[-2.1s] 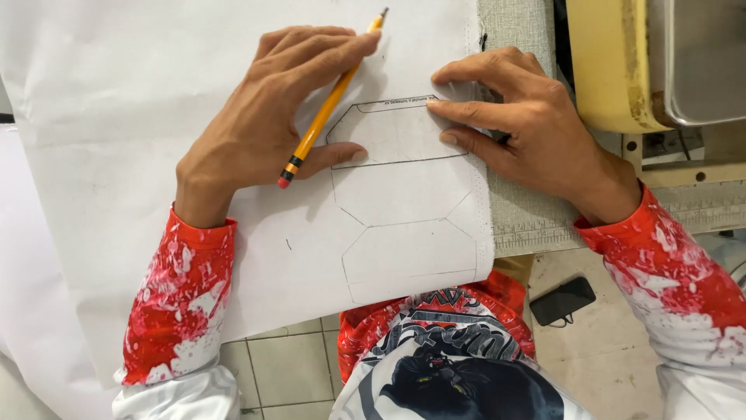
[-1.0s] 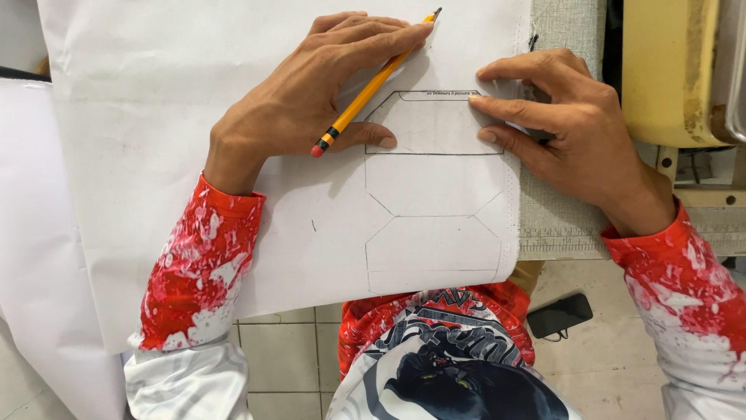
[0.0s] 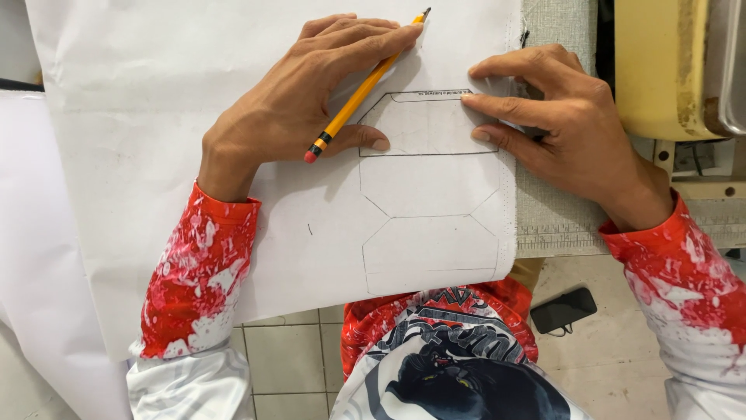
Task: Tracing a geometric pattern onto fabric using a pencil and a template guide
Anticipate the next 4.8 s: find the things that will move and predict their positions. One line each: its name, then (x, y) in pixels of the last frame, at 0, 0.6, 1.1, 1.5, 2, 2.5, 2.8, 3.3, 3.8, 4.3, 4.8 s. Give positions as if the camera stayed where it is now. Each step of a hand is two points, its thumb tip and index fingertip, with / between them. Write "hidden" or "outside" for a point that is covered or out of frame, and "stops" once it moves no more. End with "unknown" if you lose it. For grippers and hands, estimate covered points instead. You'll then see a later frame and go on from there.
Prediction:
yellow pencil with red eraser: (367, 86) (368, 86) (369, 90) (385, 142) (418, 164) (418, 167) (429, 178) (740, 264) (588, 225) (569, 204) (561, 232)
left hand: (397, 148)/(417, 33) (397, 146)/(418, 34) (397, 147)/(423, 38) (431, 120)/(460, 103) (441, 139)/(465, 130) (440, 139)/(475, 127) (441, 135)/(440, 138) (421, 150)/(474, 147) (420, 151)/(484, 144) stops
right hand: (472, 130)/(466, 102) (475, 130)/(468, 102) (474, 129)/(466, 104) (474, 128)/(464, 101) (473, 130)/(471, 104) (463, 122)/(455, 97) (493, 161)/(492, 147) (663, 227)/(690, 228) (532, 167)/(531, 141) (515, 150)/(521, 136) (512, 174)/(512, 165)

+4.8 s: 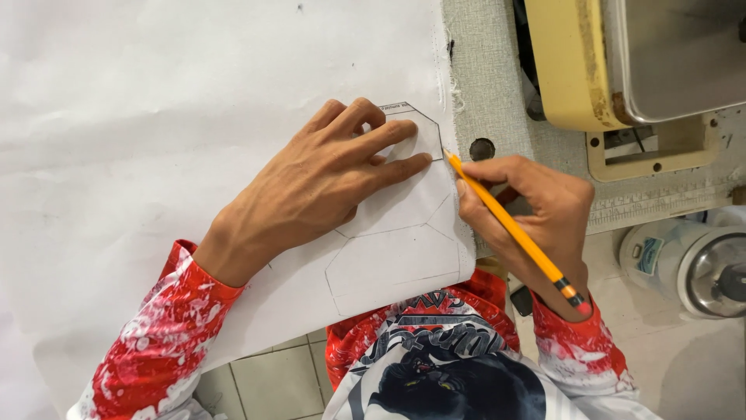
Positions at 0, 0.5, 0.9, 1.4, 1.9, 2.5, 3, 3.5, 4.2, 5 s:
yellow pencil with red eraser: (515, 230) (522, 230) (515, 206) (495, 143) (511, 142) (518, 161) (534, 179) (508, 151) (487, 157) (454, 158)
left hand: (372, 166)/(427, 153) (364, 165)/(426, 153) (371, 166)/(428, 154) (371, 167)/(429, 153) (371, 168)/(426, 154) (368, 169)/(427, 153) (367, 171)/(429, 152) (369, 166)/(426, 155) (371, 173)/(415, 154) (308, 155)/(343, 141)
right hand: (462, 180)/(461, 171) (467, 187)/(472, 172) (459, 160)/(461, 148) (436, 126)/(433, 96) (442, 116)/(437, 102) (446, 128)/(442, 114) (461, 141)/(460, 128) (436, 120)/(430, 105) (442, 136)/(422, 112) (420, 144)/(411, 138)

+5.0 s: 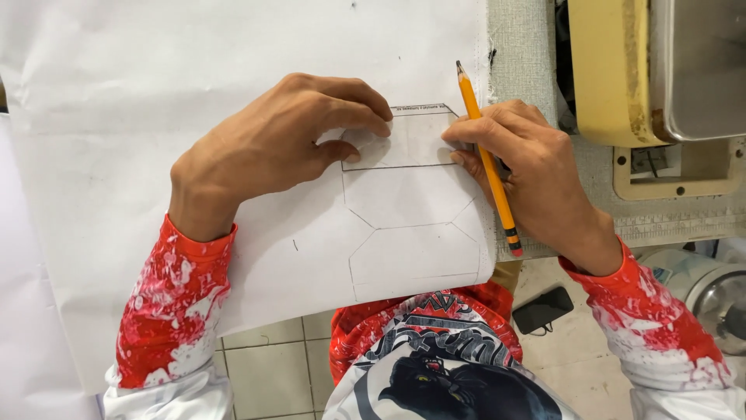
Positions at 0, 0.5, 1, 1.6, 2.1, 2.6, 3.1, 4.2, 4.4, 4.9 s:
yellow pencil with red eraser: (488, 161) (442, 153) (425, 168) (376, 197) (293, 76) (325, 105) (328, 97) (344, 52) (354, 63) (359, 69)
left hand: (348, 145)/(383, 135) (347, 142)/(358, 151) (347, 146)/(414, 108) (381, 154)/(379, 122) (396, 77)/(400, 54) (410, 101)/(401, 91) (413, 100)/(407, 100) (424, 83)/(425, 82) (426, 87)/(427, 89) (426, 94)/(427, 93)
right hand: (455, 145)/(448, 138) (413, 143)/(397, 134) (407, 154)/(385, 146) (420, 146)/(392, 150) (415, 151)/(394, 154) (407, 151)/(394, 147) (415, 157)/(388, 144) (431, 156)/(393, 150) (424, 156)/(393, 148) (429, 151)/(393, 144)

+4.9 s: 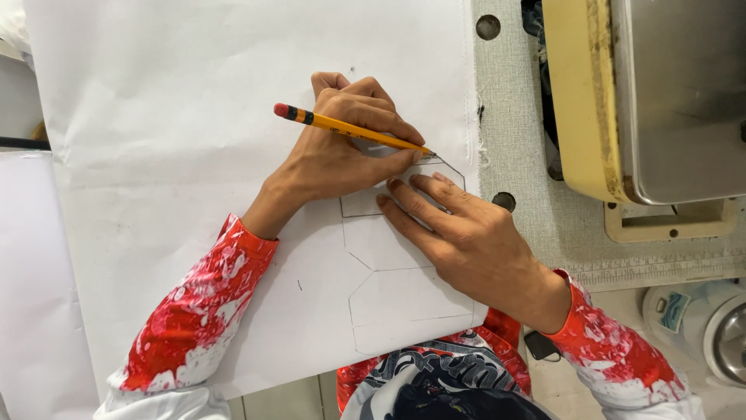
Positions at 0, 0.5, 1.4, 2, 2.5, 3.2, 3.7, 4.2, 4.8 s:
yellow pencil with red eraser: (356, 131) (323, 134) (272, 144) (281, 185) (271, 217) (267, 237) (263, 237) (273, 233) (264, 248)
left hand: (418, 151)/(418, 151) (389, 158)/(393, 158) (346, 164)/(347, 165) (342, 173)/(345, 176) (336, 193)/(332, 199) (329, 204)/(326, 213) (324, 204)/(320, 214) (327, 201)/(323, 213) (318, 204)/(315, 214)
right hand: (421, 205)/(387, 198) (420, 207)/(384, 201) (441, 208)/(379, 202) (434, 209)/(379, 202) (435, 212)/(375, 200) (431, 214)/(378, 203) (414, 219)/(361, 208) stops

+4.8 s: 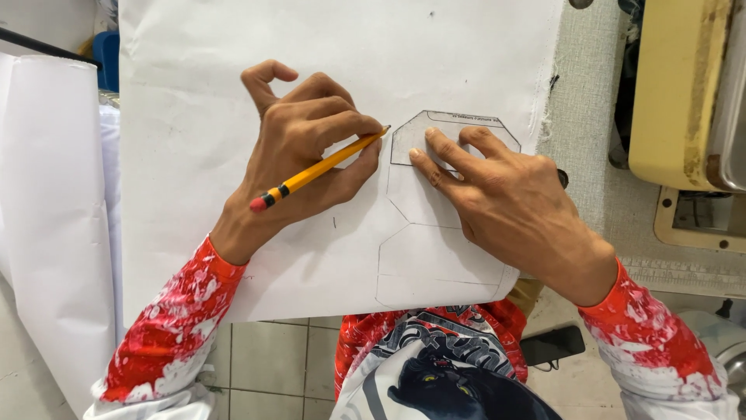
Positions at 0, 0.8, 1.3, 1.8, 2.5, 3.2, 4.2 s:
yellow pencil with red eraser: (322, 167) (345, 211) (351, 194) (345, 214) (345, 115) (364, 61) (405, 55)
translucent template with cut corners: (455, 142) (456, 142) (457, 141) (456, 142) (469, 128) (460, 112) (460, 115)
large white fabric sheet: (326, 138) (326, 138) (326, 138) (326, 138) (326, 138) (336, 166) (327, 155)
left hand: (383, 134)/(379, 143) (386, 159)/(382, 174) (390, 156)/(386, 171) (384, 163)/(378, 184) (374, 66)/(377, 65) (428, 8)/outside (449, 101)/outside
right hand: (461, 174)/(418, 153) (458, 176)/(420, 154) (457, 175)/(420, 154) (457, 174)/(421, 154) (499, 156)/(442, 130) (453, 56)/(510, 51) (487, 95)/(515, 95)

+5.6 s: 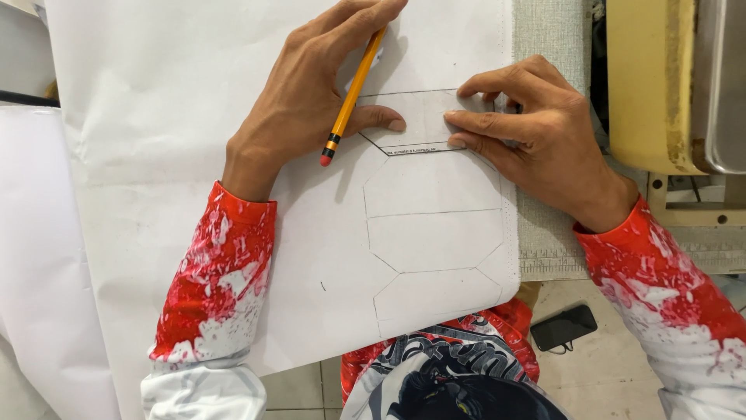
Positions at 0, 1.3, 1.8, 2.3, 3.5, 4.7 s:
yellow pencil with red eraser: (356, 87) (356, 89) (386, 104) (426, 147) (424, 148) (486, 226)
left hand: (416, 124)/(402, 3) (418, 119)/(404, 12) (424, 120)/(443, 27) (425, 130)/(467, 94) (429, 132)/(463, 95) (405, 137)/(478, 131)
right hand: (449, 134)/(448, 120) (452, 130)/(447, 119) (451, 126)/(448, 119) (455, 130)/(456, 120) (452, 132)/(451, 115) (511, 222)/(522, 207)

